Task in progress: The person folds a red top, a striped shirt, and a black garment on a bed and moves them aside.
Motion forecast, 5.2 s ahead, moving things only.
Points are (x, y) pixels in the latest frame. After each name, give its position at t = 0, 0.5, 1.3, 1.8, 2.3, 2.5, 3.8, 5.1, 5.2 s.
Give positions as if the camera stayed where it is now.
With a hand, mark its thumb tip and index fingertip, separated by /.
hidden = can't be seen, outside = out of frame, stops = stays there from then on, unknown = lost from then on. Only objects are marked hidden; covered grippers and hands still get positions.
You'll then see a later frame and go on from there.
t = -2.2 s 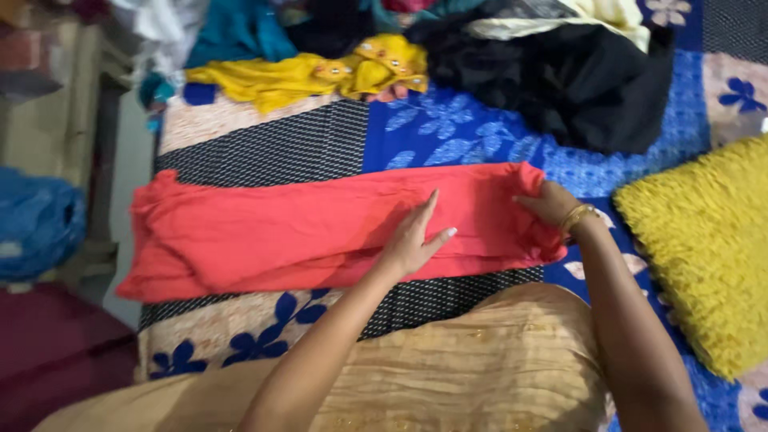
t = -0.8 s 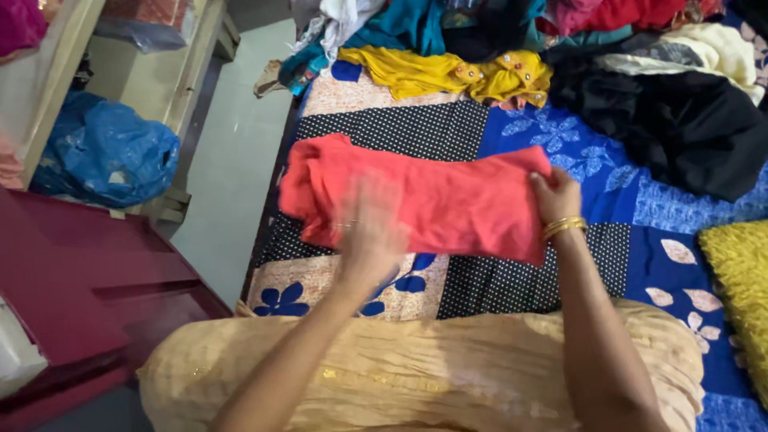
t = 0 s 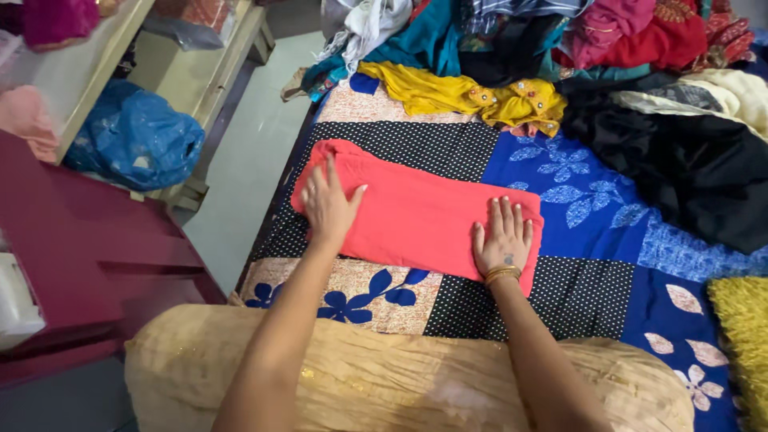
coral red top: (414, 218) (407, 223) (415, 214) (387, 212) (343, 193) (349, 197) outside outside outside
left hand: (365, 187)/(327, 157) (364, 174)/(360, 165) (393, 202)/(372, 162) (416, 260)/(395, 207) (419, 265)/(402, 238) (418, 269)/(398, 225) (397, 261)/(395, 228) (397, 243)/(393, 218) (401, 205)/(405, 203)
right hand: (478, 223)/(496, 198) (476, 220)/(494, 199) (491, 214)/(508, 193) (476, 196)/(502, 165) (398, 186)/(429, 160) (407, 198)/(417, 190) (738, 271)/(722, 261) (522, 69)/(532, 78) (564, 36)/(554, 55)

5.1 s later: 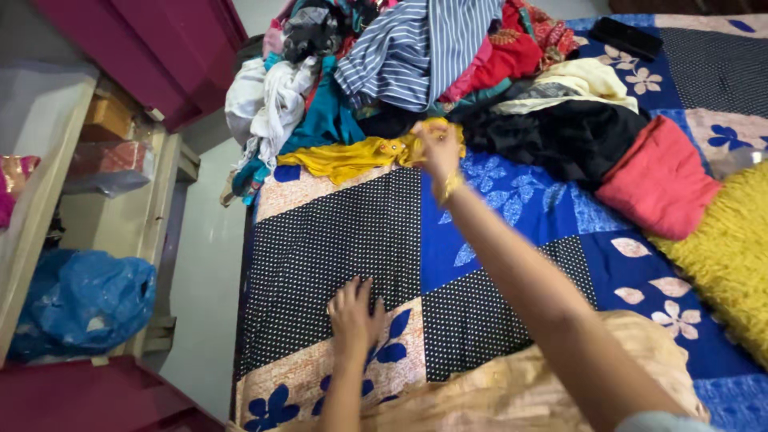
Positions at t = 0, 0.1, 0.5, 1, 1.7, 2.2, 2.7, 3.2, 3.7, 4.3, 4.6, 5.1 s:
blue and white striped shirt: (414, 50) (414, 50) (432, 65) (430, 244) (393, 264) (407, 263) (398, 298) (361, 178) (395, 264) (400, 285) (401, 282) (399, 267)
left hand: (377, 302)/(365, 281) (368, 267)/(371, 264) (367, 271)/(376, 264) (330, 295)/(332, 286) (282, 330)/(234, 318) (311, 354)/(308, 334) (223, 356)/(225, 341) (128, 229)/(107, 225) (192, 380)/(196, 367) (357, 294)/(350, 269) (352, 282)/(343, 255) (277, 245)/(263, 234)
right hand: (418, 127)/(429, 130) (438, 94)/(439, 107) (430, 127)/(425, 135) (395, 318)/(394, 300) (408, 264)/(397, 247) (367, 266)/(369, 262) (490, 282)/(493, 268) (583, 91)/(573, 82) (555, 274)/(542, 265) (418, 266)/(416, 238) (450, 234)/(452, 206) (470, 213)/(471, 202)

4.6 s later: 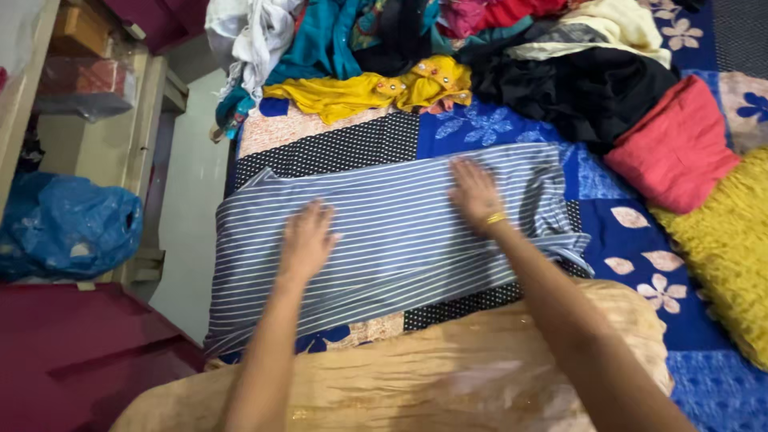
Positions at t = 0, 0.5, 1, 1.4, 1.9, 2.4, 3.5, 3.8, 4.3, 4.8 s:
blue and white striped shirt: (390, 238) (391, 224) (391, 194) (385, 198) (384, 198) (389, 201) (389, 199) (396, 198) (385, 200) (384, 199)
left hand: (338, 234)/(329, 204) (260, 188)/(245, 175) (338, 265)/(329, 230) (325, 286)/(320, 256) (362, 279)/(364, 266) (422, 264)/(423, 236) (341, 209)/(341, 200) (249, 154)/(258, 143) (224, 184)/(196, 178) (228, 248)/(219, 250)
right hand: (447, 190)/(453, 158) (472, 168)/(474, 155) (431, 240)/(425, 212) (510, 237)/(514, 230) (525, 209)/(537, 199) (445, 215)/(443, 185) (367, 206)/(351, 179) (377, 202)/(362, 176) (374, 203)/(358, 178) (362, 186)/(360, 157)

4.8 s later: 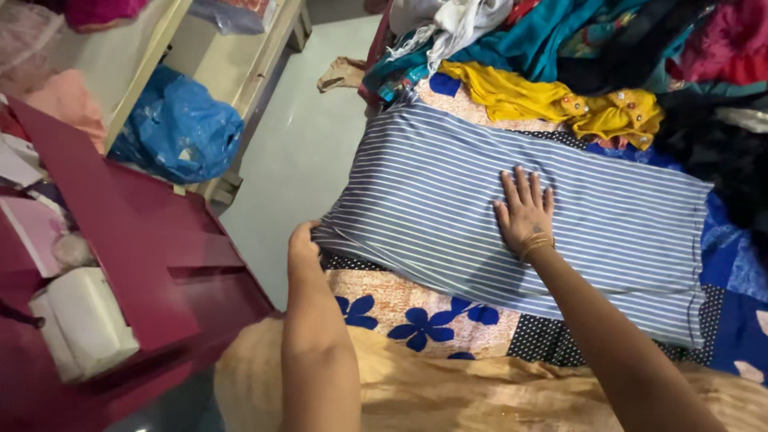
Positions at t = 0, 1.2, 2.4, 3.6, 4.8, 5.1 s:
blue and white striped shirt: (510, 222) (550, 231) (565, 229) (516, 218) (514, 214) (513, 220)
left hand: (324, 215)/(308, 212) (453, 273)/(463, 261) (467, 272)/(448, 248) (443, 244)/(450, 259) (432, 246)/(448, 258) (442, 251)/(451, 259)
right hand: (495, 202)/(503, 171) (553, 207)/(560, 191) (634, 267)/(707, 263) (449, 255)/(466, 205) (462, 304)/(454, 265) (534, 344)/(509, 286)

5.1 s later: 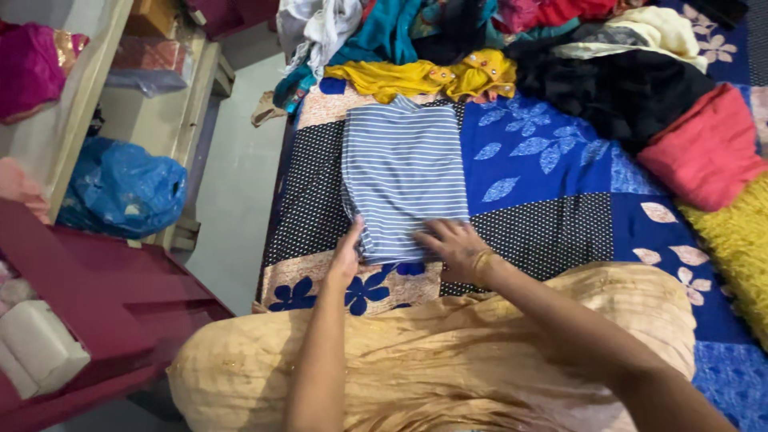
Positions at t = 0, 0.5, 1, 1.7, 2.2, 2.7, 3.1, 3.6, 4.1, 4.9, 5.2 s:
blue and white striped shirt: (404, 180) (416, 217) (421, 204) (411, 203) (433, 194) (758, 96) (728, 137) (700, 138) stops
large black garment: (618, 94) (618, 94) (618, 94) (618, 94) (618, 94) (618, 94) (618, 94) (601, 81) (534, 149) (355, 186) (356, 190)
cream fringed scarf: (636, 38) (636, 38) (636, 38) (636, 38) (636, 38) (636, 38) (636, 38) (636, 38) (636, 38) (532, 124) (524, 132)
left hand: (359, 223)/(374, 230) (378, 268)/(358, 243) (354, 172)/(342, 171) (414, 219)/(394, 184) (418, 240)/(411, 205) (440, 223)/(429, 193) (441, 224)/(430, 194) (438, 223)/(428, 194) (383, 217)/(403, 219) (103, 297)/(107, 272) (133, 250)/(84, 240)
right hand: (445, 274)/(411, 232) (475, 256)/(466, 262) (462, 176)/(456, 145) (421, 198)/(434, 165) (444, 193)/(440, 179) (750, 120)/outside (669, 127)/(726, 142) (568, 132)/(574, 129) (397, 244)/(410, 237) (507, 172)/(541, 142) (497, 176)/(524, 132)

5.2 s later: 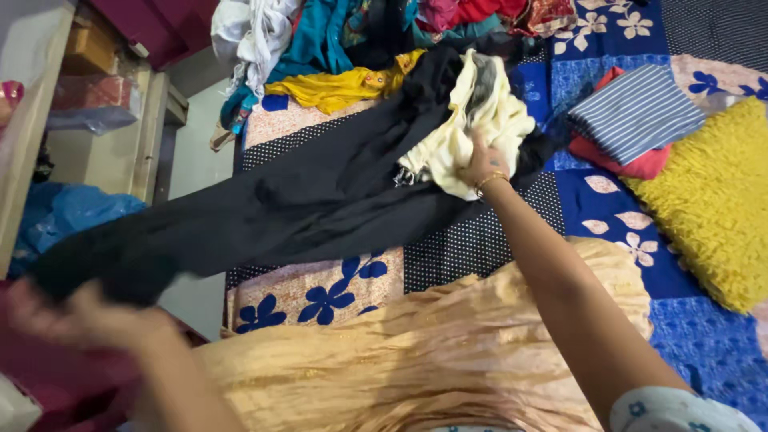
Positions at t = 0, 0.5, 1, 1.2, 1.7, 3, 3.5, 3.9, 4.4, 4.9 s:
large black garment: (318, 198) (380, 178) (371, 173) (381, 174) (362, 218) (352, 231) (356, 205) (353, 191) (379, 194) (384, 203)
cream fringed scarf: (474, 126) (506, 42) stops
small black cloth with gold trim: hidden hidden (487, 115) (487, 115) (487, 115) (487, 115) (482, 116) (483, 99) stops
left hand: (99, 283)/(46, 278) (351, 251)/(328, 203) (342, 245)/(329, 205) (305, 238)/(298, 206) (187, 268)/(173, 252) (319, 307)/(300, 299) (368, 260)/(342, 217) (443, 248)/(461, 223) (307, 178)/(291, 156) (269, 220)/(252, 198)
right hand: (455, 171)/(474, 126) outside/(554, 5) (445, 173)/(466, 130) (499, 164)/(507, 144) (459, 183)/(448, 147) (406, 166)/(435, 135) (461, 142)/(503, 101) (464, 96)/(478, 76) (471, 179)/(461, 152) (494, 150)/(497, 127)

